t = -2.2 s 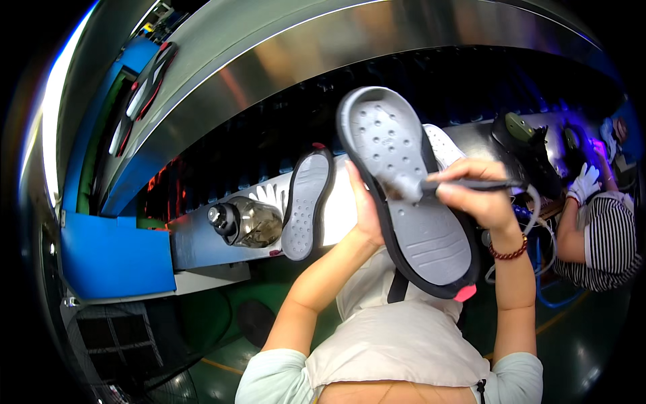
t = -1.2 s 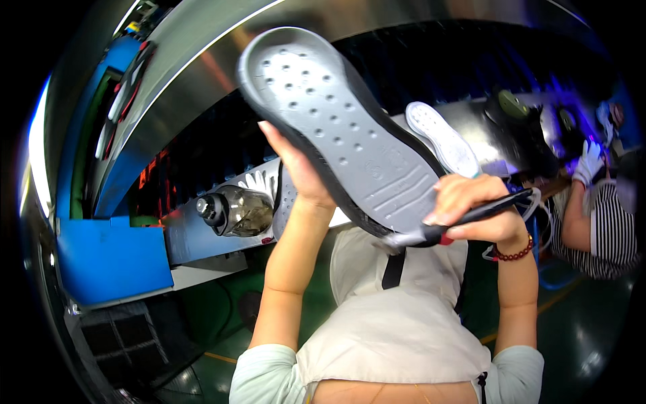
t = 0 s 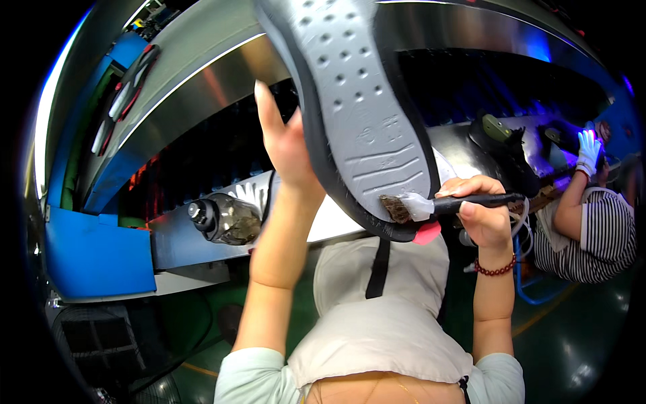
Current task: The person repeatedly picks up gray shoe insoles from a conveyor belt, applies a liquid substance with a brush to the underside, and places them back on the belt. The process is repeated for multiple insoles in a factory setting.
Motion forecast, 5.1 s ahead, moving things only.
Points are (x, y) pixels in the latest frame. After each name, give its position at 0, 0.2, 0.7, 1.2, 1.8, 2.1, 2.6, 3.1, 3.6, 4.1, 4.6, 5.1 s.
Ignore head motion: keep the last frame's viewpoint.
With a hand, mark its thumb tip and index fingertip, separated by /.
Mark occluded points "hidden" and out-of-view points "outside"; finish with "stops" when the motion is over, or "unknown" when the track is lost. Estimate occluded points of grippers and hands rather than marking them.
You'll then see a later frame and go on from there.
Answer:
gray shoe sole with black rim and red tip: (358, 106) (366, 101) (355, 100) (355, 105) (410, 196) (398, 205) (344, 188) (386, 188) (361, 176) (380, 177) (336, 135) (320, 121)
black-handled glue brush with tube: (449, 205) (423, 210) (416, 208) (415, 217) (439, 230) (449, 225) (456, 223) (431, 154) (412, 234) (440, 171) (438, 205) (438, 202)
left hand: (248, 95)/(340, 60) (267, 182)/(337, 120) (272, 153)/(318, 120) (276, 132)/(314, 108) (362, 172)/(381, 175) (344, 180)/(366, 190) (315, 166)/(339, 166) (344, 163)/(399, 170) (323, 153)/(367, 152) (329, 149)/(383, 145) (277, 136)/(356, 94) (250, 130)/(320, 73)
right hand: (461, 210)/(455, 194) (427, 221)/(422, 204) (411, 226)/(408, 211) (409, 235)/(403, 221) (429, 247)/(419, 240) (441, 239)/(430, 233) (459, 239)/(453, 218) (421, 155)/(418, 146) (397, 238)/(394, 228) (417, 191)/(411, 177) (422, 221)/(417, 207) (432, 216)/(428, 202)

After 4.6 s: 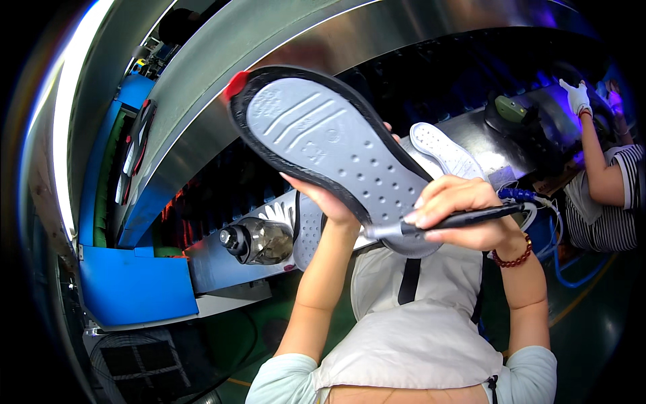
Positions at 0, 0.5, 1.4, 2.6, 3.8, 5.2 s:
gray shoe sole with black rim and red tip: (338, 160) (320, 150) (421, 158) (410, 204) (331, 132) (210, 48)
gray shoe sole with black rim and red tip: hidden hidden hidden hidden outside (310, 27)
black-handled glue brush with tube: (444, 220) (447, 213) (462, 235) (505, 203) (506, 185) (498, 174)
left hand: (282, 170)/(351, 114) (254, 171)/(311, 101) (365, 164)/(400, 162) (345, 200)/(362, 204) (274, 179)/(310, 160) (249, 71)/(225, 70)
right hand: (431, 237)/(423, 225) (442, 228)/(436, 216) (450, 258)/(439, 248) (493, 220)/(486, 210) (511, 193)/(507, 181) (498, 173)/(494, 166)

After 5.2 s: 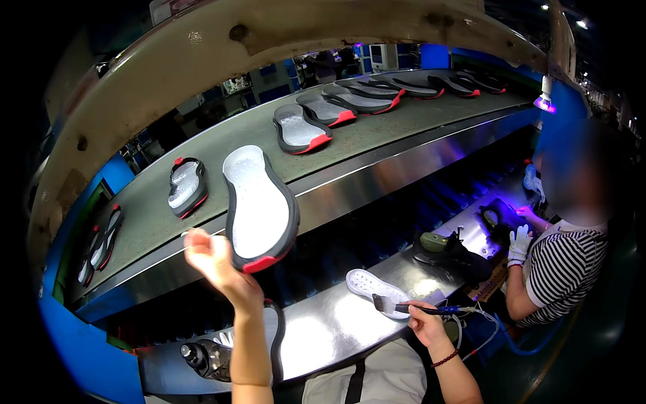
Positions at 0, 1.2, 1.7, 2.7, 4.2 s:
gray shoe sole with black rim and red tip: (258, 207) (328, 327) (342, 334) (334, 338) (290, 313)
black-handled glue brush with tube: (412, 308) (380, 309) (365, 297) (359, 330) (366, 347)
left hand: (212, 239)/(194, 227) (289, 309)/(311, 294) (294, 316)/(323, 299) (278, 319)/(317, 295) (233, 315)/(276, 273)
right hand: (411, 307)/(408, 302) (378, 314)/(373, 304) (361, 301)/(355, 294) (341, 342)/(336, 333) (365, 355)/(355, 346)

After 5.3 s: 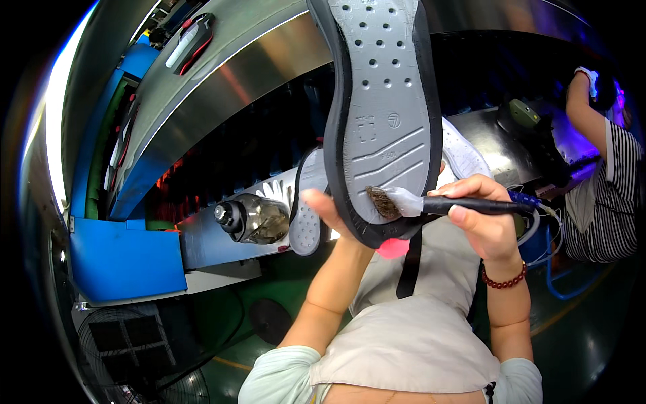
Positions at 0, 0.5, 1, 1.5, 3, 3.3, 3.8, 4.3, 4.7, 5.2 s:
gray shoe sole with black rim and red tip: (384, 111) (389, 111) (407, 114) (435, 205) (414, 167) (405, 176) (389, 154) (349, 134) (343, 128) (398, 109)
black-handled glue brush with tube: (447, 205) (442, 225) (446, 251) (479, 235) (439, 185) (460, 174) (451, 200) (465, 201) (473, 230) (458, 223)
left hand: (300, 191)/(385, 129) (319, 161)/(362, 126) (324, 137)/(369, 119) (394, 179)/(413, 186) (368, 150)/(415, 154) (347, 161)/(410, 156) (325, 153)/(375, 130) (276, 149)/(344, 93) (267, 144)/(339, 88) (329, 164)/(377, 142)
right hand: (451, 213)/(447, 194) (445, 229)/(442, 213) (443, 270)/(435, 253) (468, 252)/(458, 243) (419, 179)/(422, 170) (450, 179)/(447, 170) (437, 212)/(428, 197) (454, 222)/(452, 204) (463, 246)/(459, 232) (449, 241)/(445, 224)

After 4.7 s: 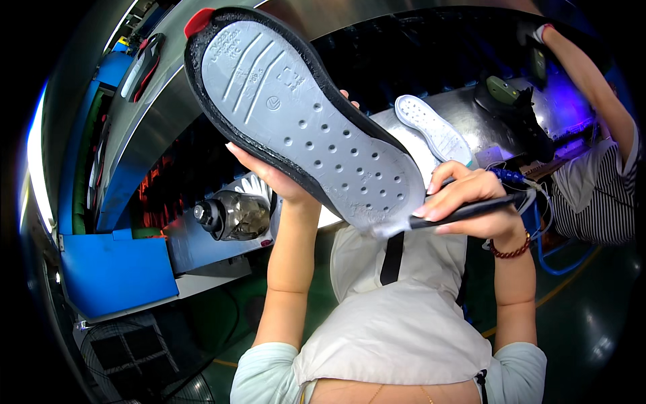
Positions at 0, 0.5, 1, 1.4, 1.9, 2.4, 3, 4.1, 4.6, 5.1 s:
gray shoe sole with black rim and red tip: (303, 121) (361, 95) (415, 166) (396, 189) (381, 185) (374, 180) (393, 155) (95, 135) stops
gray shoe sole with black rim and red tip: outside outside outside outside outside outside outside outside (243, 36) (311, 164)
black-handled glue brush with tube: (447, 215) (429, 210) (446, 215) (475, 214) (471, 195) (485, 169) (460, 138) (457, 146) (467, 136) (479, 141)
left hand: (229, 146)/(297, 81) (292, 160)/(339, 132) (366, 151)/(387, 164) (357, 167)/(373, 179) (305, 180)/(323, 180) (287, 192)/(311, 182) (346, 170)/(374, 165) outside (211, 101)/(227, 75) (239, 197)/(303, 139)
right hand: (438, 232)/(431, 218) (421, 228)/(414, 212) (447, 235)/(435, 228) (456, 229)/(445, 221) (467, 213)/(459, 203) (483, 188)/(477, 174) (445, 130)/(444, 116) (464, 147)/(458, 139) (468, 142)/(467, 128) (486, 147)/(483, 130)

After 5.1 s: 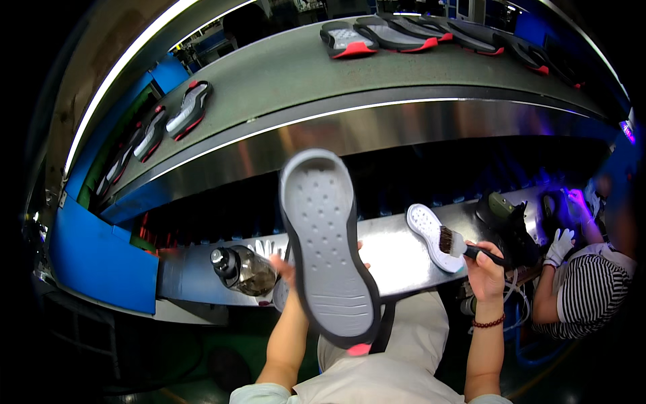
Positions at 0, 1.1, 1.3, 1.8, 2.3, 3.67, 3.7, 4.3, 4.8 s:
gray shoe sole with black rim and red tip: (329, 250) (401, 275) (391, 275) (389, 265) (367, 244) (366, 216) (366, 214) (382, 216) (388, 214)
black-handled glue brush with tube: (474, 252) (431, 241) (427, 287) (425, 275) (436, 286) (414, 313) (414, 313) (407, 309) (412, 315)
left hand: (267, 261)/(333, 230) (344, 241)/(395, 232) (338, 243)/(384, 234) (322, 241)/(358, 222) (300, 225)/(350, 201) (309, 258)/(355, 231) (310, 255)/(353, 230) (322, 248)/(363, 228) (301, 229)/(340, 217)
right hand: (480, 257)/(479, 243) (413, 254)/(412, 244) (415, 299)/(410, 286) (408, 282)/(404, 270) (432, 297)/(431, 286) (413, 314)/(413, 302) (412, 317)/(412, 306) (401, 318)/(399, 306) (403, 326)/(398, 318)

